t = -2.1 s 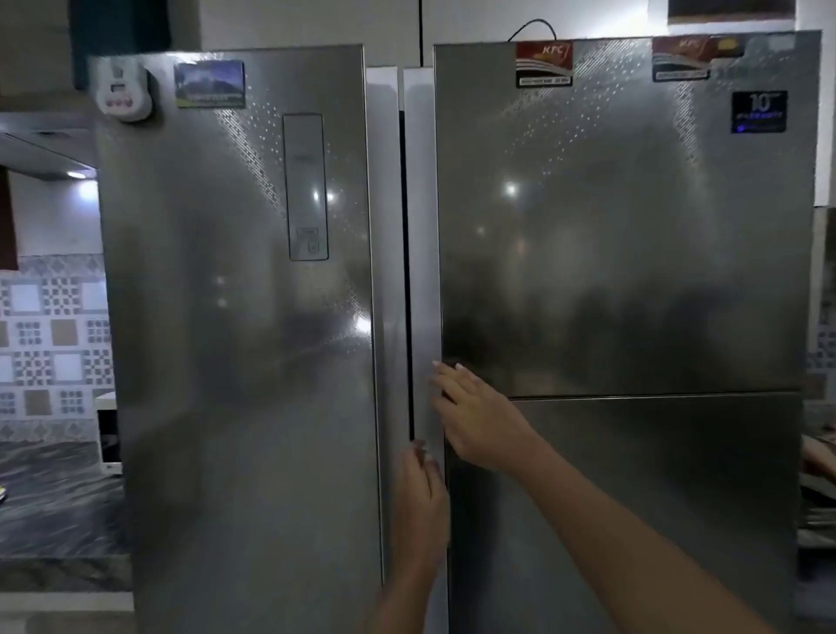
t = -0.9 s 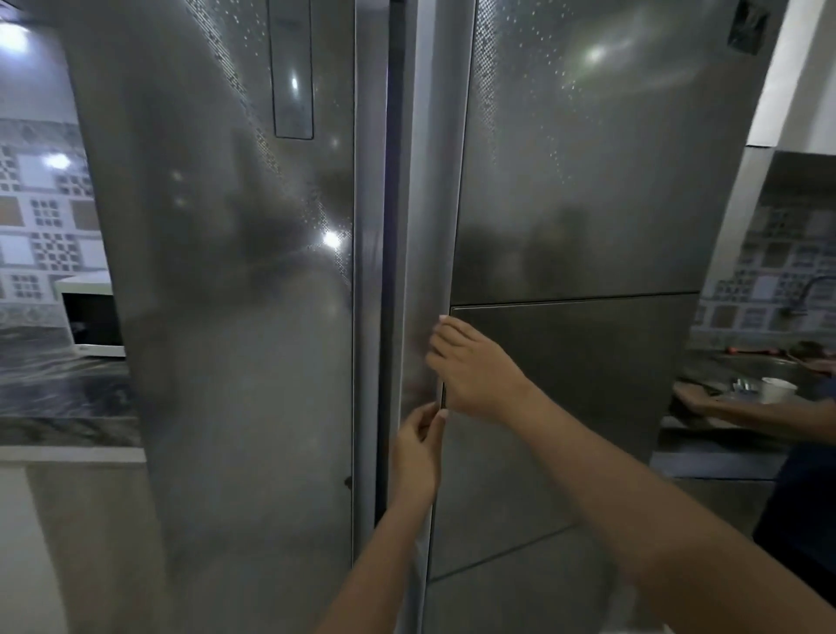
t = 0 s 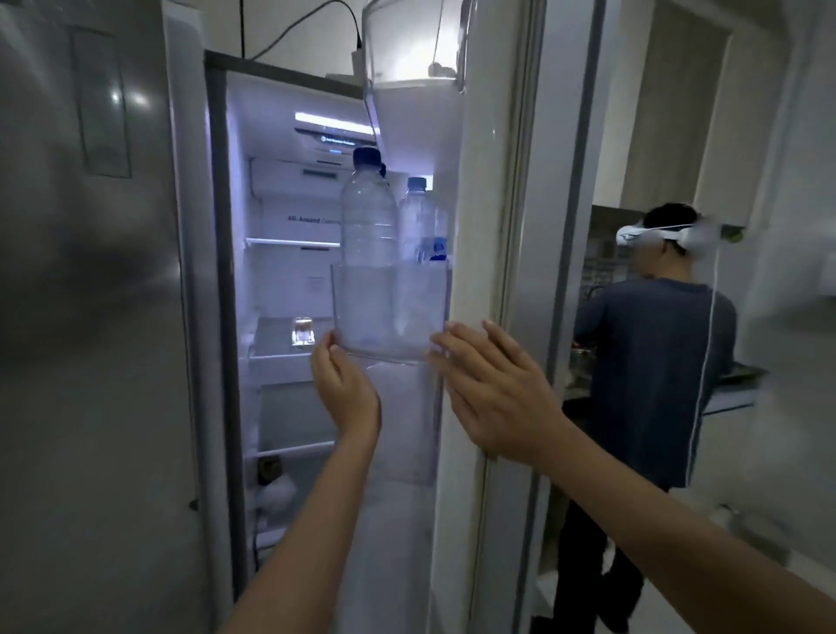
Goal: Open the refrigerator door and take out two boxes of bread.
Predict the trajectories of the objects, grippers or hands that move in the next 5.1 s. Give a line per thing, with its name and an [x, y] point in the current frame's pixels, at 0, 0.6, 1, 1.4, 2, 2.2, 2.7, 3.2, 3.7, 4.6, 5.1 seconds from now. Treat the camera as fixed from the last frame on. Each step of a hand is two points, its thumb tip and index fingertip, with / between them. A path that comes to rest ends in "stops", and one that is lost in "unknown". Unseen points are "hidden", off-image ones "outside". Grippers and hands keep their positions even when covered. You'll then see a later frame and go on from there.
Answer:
stainless steel refrigerator door: [457, 353] [537, 332] [557, 340] [580, 338] [597, 343] stops
left hand: [336, 345]/[334, 329] [466, 293]/[439, 266] [520, 317]/[505, 277] [550, 321]/[543, 284] [535, 332]/[534, 299] [501, 343]/[499, 314] [348, 343]/[338, 321] [313, 334]/[287, 327] [318, 338]/[303, 323] [323, 347]/[293, 329] [325, 358]/[289, 326]
right hand: [452, 383]/[433, 349] [504, 338]/[507, 277] [566, 326]/[589, 276] [599, 317]/[622, 275] [593, 316]/[609, 280] [537, 327]/[534, 304] [384, 332]/[377, 319] [345, 333]/[366, 330] [331, 338]/[350, 326] [334, 347]/[347, 334] [339, 346]/[361, 332]

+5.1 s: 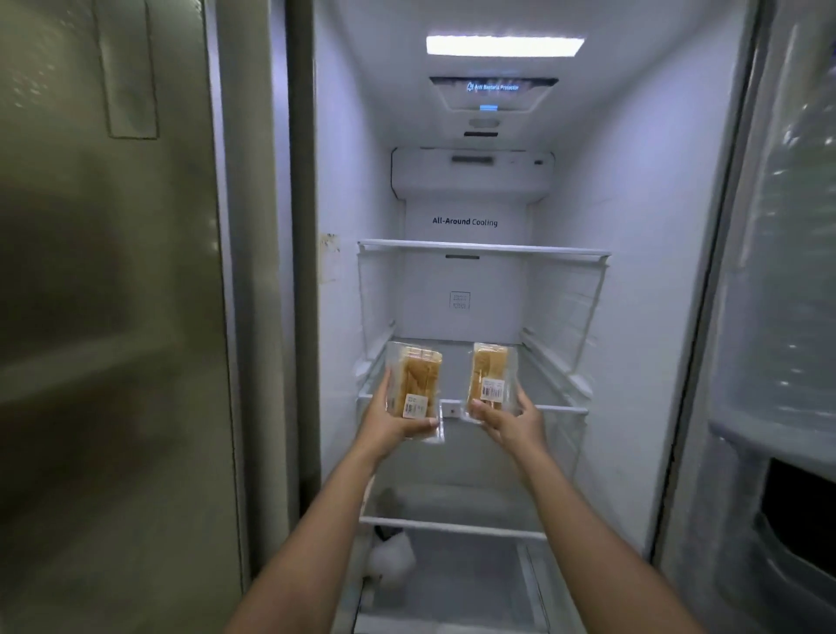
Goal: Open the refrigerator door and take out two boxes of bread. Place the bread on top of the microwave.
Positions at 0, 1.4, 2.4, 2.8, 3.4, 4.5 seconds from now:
clear plastic box of bread: [417, 388] outside outside outside [101, 301] [123, 305]
clear plastic box of bread: [490, 380] outside outside [15, 319] [135, 303] [153, 307]
left hand: [440, 429]/[395, 365] outside outside outside [102, 312]/[106, 302] [124, 314]/[127, 312]
right hand: [467, 409]/[507, 383] outside outside outside/[39, 319] [125, 312]/[150, 305] [145, 314]/[166, 313]

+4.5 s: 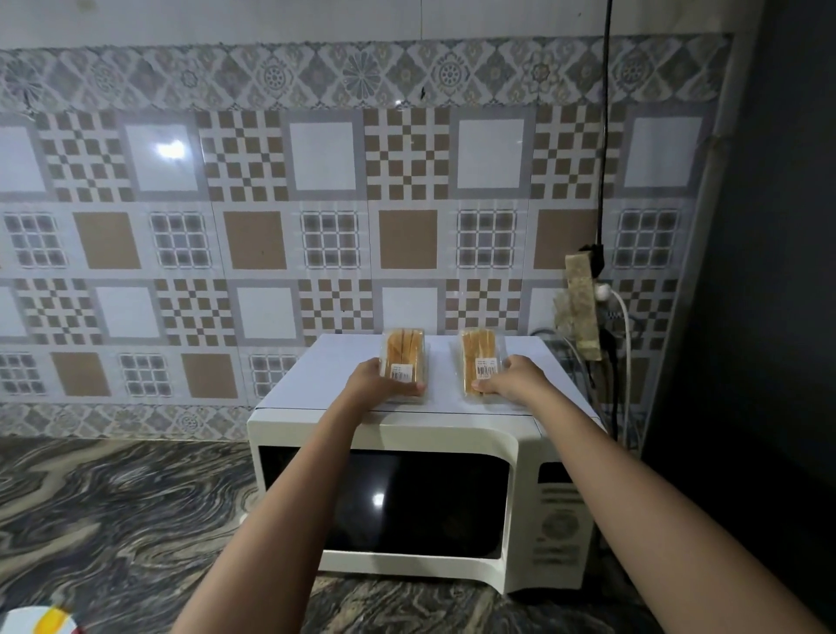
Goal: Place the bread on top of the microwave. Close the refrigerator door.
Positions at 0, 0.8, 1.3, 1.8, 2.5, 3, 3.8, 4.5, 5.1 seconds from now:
left hand: [423, 387]/[409, 375] [398, 381]/[387, 385] [382, 484]/[368, 456] unknown
right hand: [473, 383]/[496, 371] [490, 391]/[501, 393] [573, 557]/[587, 544] unknown

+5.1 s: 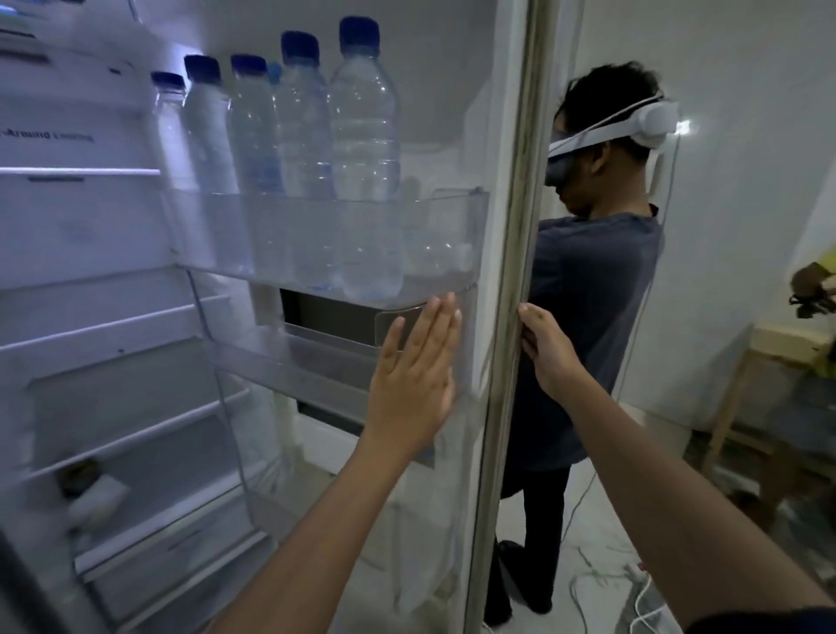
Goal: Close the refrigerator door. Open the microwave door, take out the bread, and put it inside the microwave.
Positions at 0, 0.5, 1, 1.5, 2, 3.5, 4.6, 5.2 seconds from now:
stainless steel refrigerator door: [366, 353] [328, 384] [245, 382] [170, 323] [157, 250] [188, 243] hidden hidden
left hand: [439, 363]/[448, 304] [301, 418]/[279, 350] [96, 444]/[43, 370] outside outside outside unknown
right hand: [518, 309]/[510, 308] [431, 377]/[433, 371] [227, 442]/[239, 424] [30, 460]/[20, 442] [55, 238]/[52, 189] outside unknown

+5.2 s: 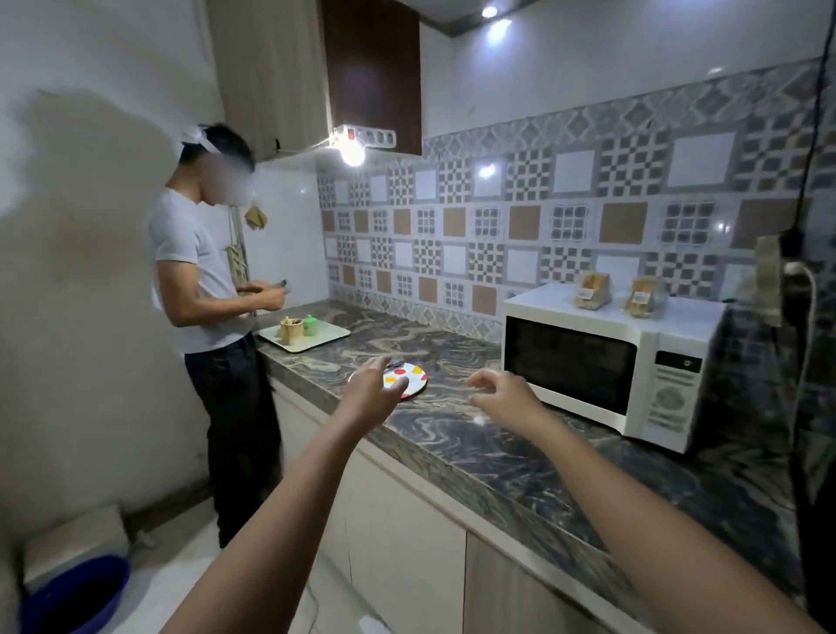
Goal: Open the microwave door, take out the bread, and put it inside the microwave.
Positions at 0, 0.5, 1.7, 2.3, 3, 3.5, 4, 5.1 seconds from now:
white microwave door with dark window: [571, 366] [571, 366] [571, 366] [552, 373] [514, 377] [478, 379] [475, 373] [452, 369]
left hand: [406, 377]/[391, 356] [532, 348]/[523, 337] [637, 367]/[634, 380] [615, 383]/[611, 398] [504, 400]/[504, 415] [421, 388]/[428, 400] [407, 383]/[411, 395] [537, 331]/[543, 329]
right hand: [470, 394]/[463, 382] [564, 357]/[563, 350] [664, 326]/[665, 323] [666, 329]/[668, 319] [505, 341]/[500, 342] [423, 341]/[431, 337] [409, 340]/[415, 333] [596, 339]/[596, 339]

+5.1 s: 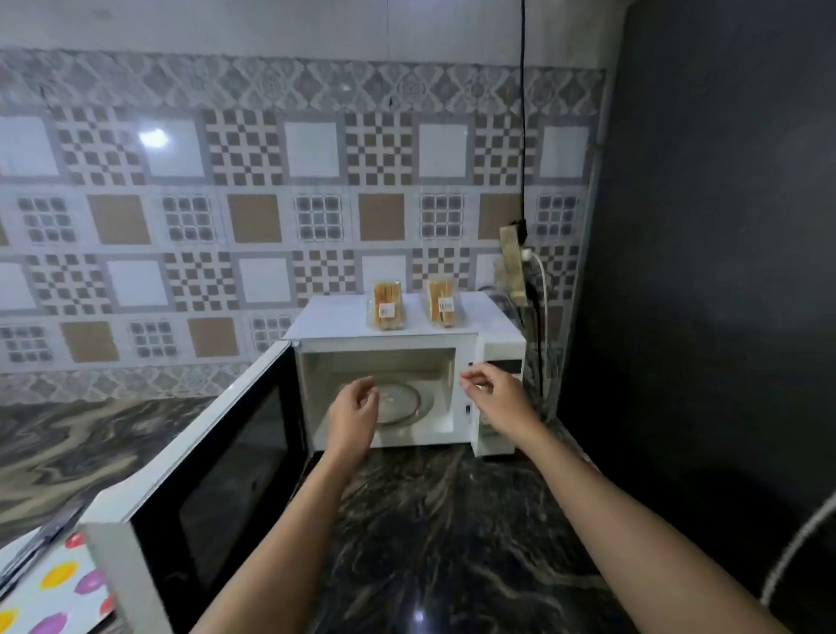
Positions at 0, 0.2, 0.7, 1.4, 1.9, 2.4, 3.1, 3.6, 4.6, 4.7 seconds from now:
clear plastic box of bread: [387, 305] [387, 305] [388, 304] [393, 300] [402, 317] [404, 411] [432, 516] stops
clear plastic box of bread: [443, 302] [443, 302] [442, 304] [423, 297] [444, 317] [477, 404] [506, 509] stops
left hand: [375, 390]/[374, 381] [377, 322]/[369, 317] [407, 306]/[365, 295] [409, 322]/[398, 305] [425, 338]/[410, 320] [428, 445]/[391, 396] [457, 553]/[409, 497] [427, 566]/[407, 538] [423, 583]/[407, 566] [423, 583]/[409, 567]
right hand: [463, 381]/[458, 379] [468, 325]/[466, 324] [436, 300]/[471, 295] [418, 315]/[436, 294] [441, 337]/[460, 312] [478, 433]/[496, 392] [510, 536]/[526, 499] [503, 499]/[505, 476] [438, 561]/[433, 572] [436, 562]/[433, 573]

